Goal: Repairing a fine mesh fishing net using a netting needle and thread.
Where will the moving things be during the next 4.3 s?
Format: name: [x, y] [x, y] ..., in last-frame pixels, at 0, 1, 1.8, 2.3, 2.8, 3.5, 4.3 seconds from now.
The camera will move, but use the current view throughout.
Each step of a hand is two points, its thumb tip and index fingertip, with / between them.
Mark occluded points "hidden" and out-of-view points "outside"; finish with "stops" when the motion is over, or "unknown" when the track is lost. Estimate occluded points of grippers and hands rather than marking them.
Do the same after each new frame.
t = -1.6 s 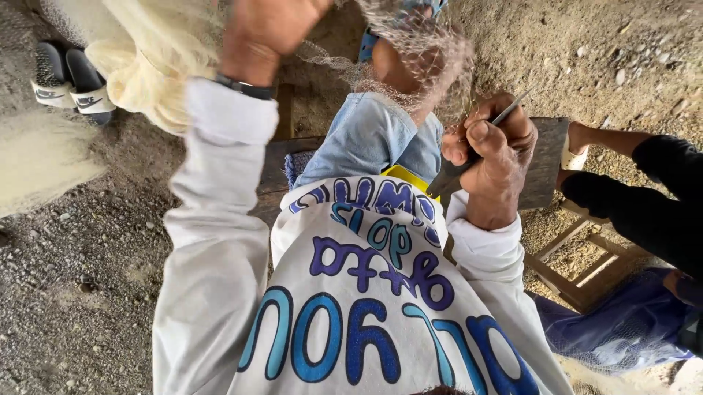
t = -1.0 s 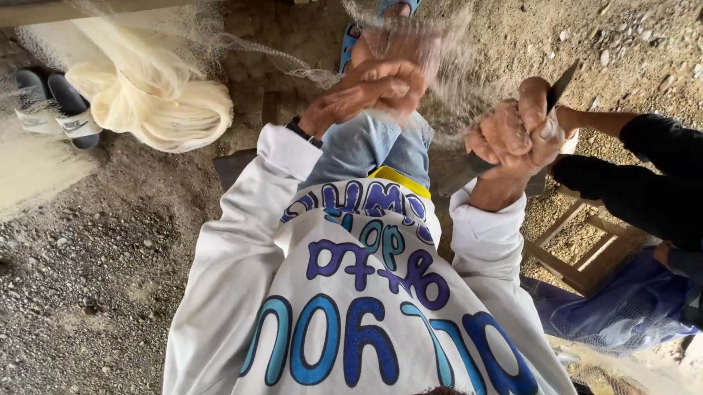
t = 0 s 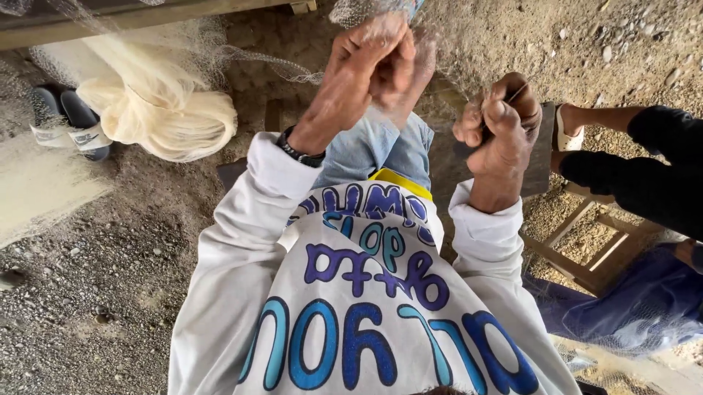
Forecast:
fine mesh fishing net: [379, 22] [380, 37] [385, 70] [394, 80] [382, 78] [372, 78] [360, 81]
small black-handled knife: [505, 108] [480, 89] [468, 117] [459, 188] [456, 170] [454, 159] [454, 136]
left hand: [385, 43]/[394, 49] [381, 58]/[384, 83] [399, 113]/[414, 128] [410, 139]/[425, 133] [384, 121]/[400, 128] [404, 148]/[411, 149] [419, 150]/[417, 141]
right hand: [491, 104]/[493, 106] [455, 92]/[458, 91] [434, 136]/[434, 133] [432, 184]/[432, 182] [426, 172]/[426, 178] [423, 159]/[425, 158] [418, 145]/[420, 140]

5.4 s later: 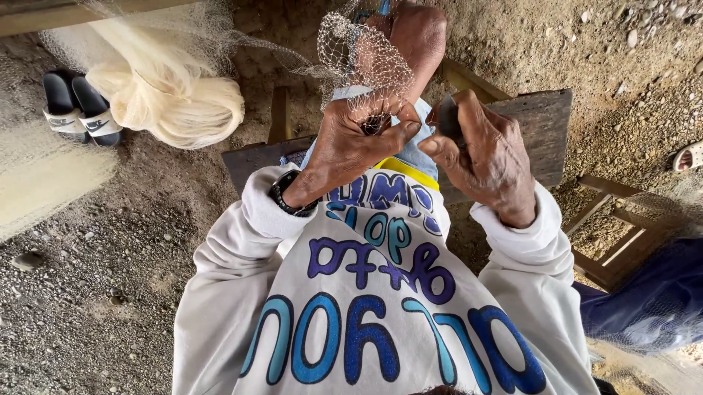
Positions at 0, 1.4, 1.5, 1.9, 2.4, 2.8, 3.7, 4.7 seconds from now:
small black-handled knife: [448, 121] [435, 126] [434, 126] [432, 127] [432, 128] [431, 129] [450, 115] [457, 113]
left hand: [421, 122]/[418, 118] [423, 132]/[427, 122] [422, 134]/[426, 119] [420, 135]/[425, 121] [413, 129]/[419, 121] [416, 133]/[420, 125] [414, 119]/[410, 121] [407, 122]/[401, 114]
right hand: [433, 139]/[439, 127] [430, 128]/[422, 142] [430, 130]/[421, 141] [429, 132]/[418, 138] [433, 130]/[420, 148] [434, 127]/[421, 151] [427, 139]/[422, 119] [415, 138]/[424, 122]

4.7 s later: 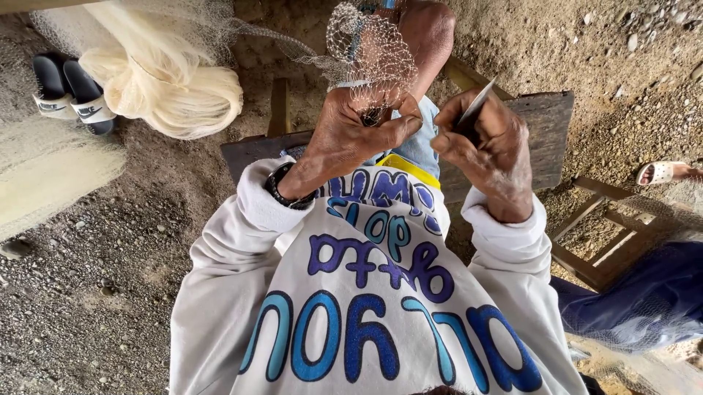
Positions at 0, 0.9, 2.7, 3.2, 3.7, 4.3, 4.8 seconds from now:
small black-handled knife: [470, 113] [437, 123] [473, 120] [452, 114] [463, 111] [471, 106] [474, 112]
left hand: [421, 121]/[415, 113] [420, 120]/[413, 125] [343, 102]/[417, 96] [410, 101]/[417, 116] [422, 125]/[422, 117] [425, 124]/[431, 115] [421, 125]/[427, 112]
right hand: [427, 137]/[436, 121] [437, 121]/[425, 142] [470, 125]/[440, 137] [421, 134]/[424, 123] [430, 123]/[433, 128] [438, 122]/[437, 127] [449, 123]/[443, 129]

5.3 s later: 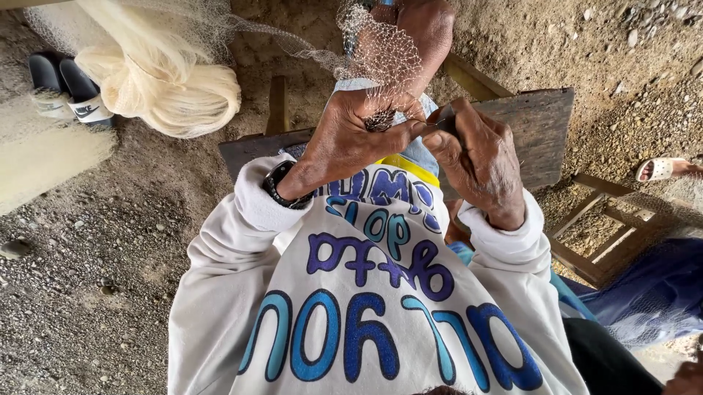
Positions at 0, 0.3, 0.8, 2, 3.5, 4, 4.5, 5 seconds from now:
fine mesh fishing net: [380, 53] [379, 54] [381, 54] [379, 48] [385, 40] [384, 37] [385, 43] [385, 43]
small black-handled knife: [442, 118] [439, 119] [444, 124] [462, 165] [479, 126] [497, 122] [502, 119] [498, 116]
left hand: [418, 122]/[425, 109] [419, 120]/[426, 112] [404, 126]/[408, 121] [420, 113]/[428, 111] [418, 93]/[417, 101] [432, 99]/[440, 98] [427, 104]/[429, 112] [421, 109]/[414, 114]
right hand: [435, 134]/[428, 137] [437, 122]/[425, 143] [439, 121]/[427, 144] [451, 122]/[437, 160] [441, 124]/[454, 123] [460, 121]/[475, 113] [459, 124]/[513, 105] [521, 104]/[469, 117]

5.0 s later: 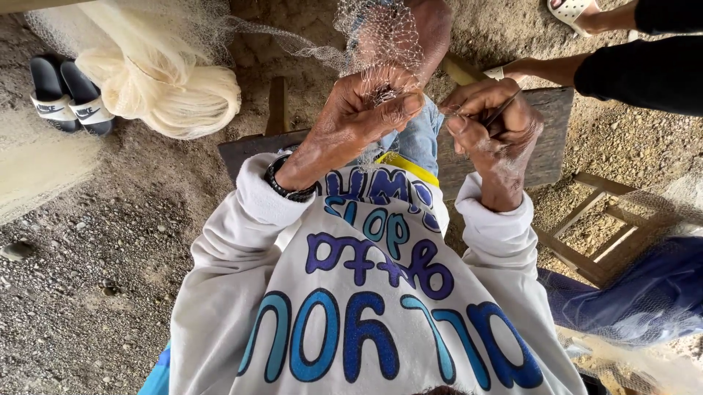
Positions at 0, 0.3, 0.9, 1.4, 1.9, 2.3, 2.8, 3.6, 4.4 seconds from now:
small black-handled knife: [495, 114] [499, 113] [497, 104] [490, 105] [434, 145] [426, 119] [434, 132] stops
left hand: [415, 107]/[408, 112] [413, 104]/[416, 111] [407, 111]/[420, 108] [407, 111]/[410, 105] [414, 104]/[413, 100] [417, 114]/[416, 107] [419, 115]/[415, 118] [423, 115]/[415, 131] [417, 116]/[415, 133]
right hand: [518, 102]/[466, 115] [493, 133]/[470, 110] [522, 84]/[471, 105] [502, 112]/[457, 102] [433, 154]/[416, 162] [426, 130]/[417, 143] [438, 113]/[420, 148] [431, 106]/[415, 147] [438, 111]/[414, 158]

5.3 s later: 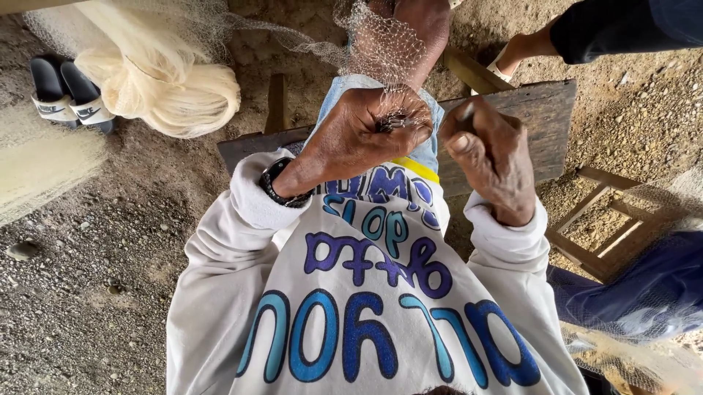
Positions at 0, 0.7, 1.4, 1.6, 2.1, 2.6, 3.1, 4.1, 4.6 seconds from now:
fine mesh fishing net: [384, 46] [386, 48] [387, 49] [388, 48] [358, 27] [372, 32] [385, 43] [385, 40] [348, 43]
small black-handled knife: [464, 118] [441, 135] [441, 139] [441, 152] [451, 154] [456, 154] hidden hidden hidden
left hand: [427, 124]/[409, 144] [430, 127]/[422, 142] [428, 128]/[427, 140] [426, 126]/[423, 136] [396, 90]/[379, 109] [409, 94]/[416, 96] [433, 104]/[442, 103] [422, 101]/[429, 81] [388, 152]/[391, 139]
right hand: [463, 130]/[444, 134] [426, 119]/[420, 135] [440, 128]/[431, 157] [438, 137]/[421, 152] [464, 114]/[466, 118] [473, 129]/[474, 132] [435, 119]/[440, 98] [443, 116]/[439, 112] [466, 105]/[455, 111]

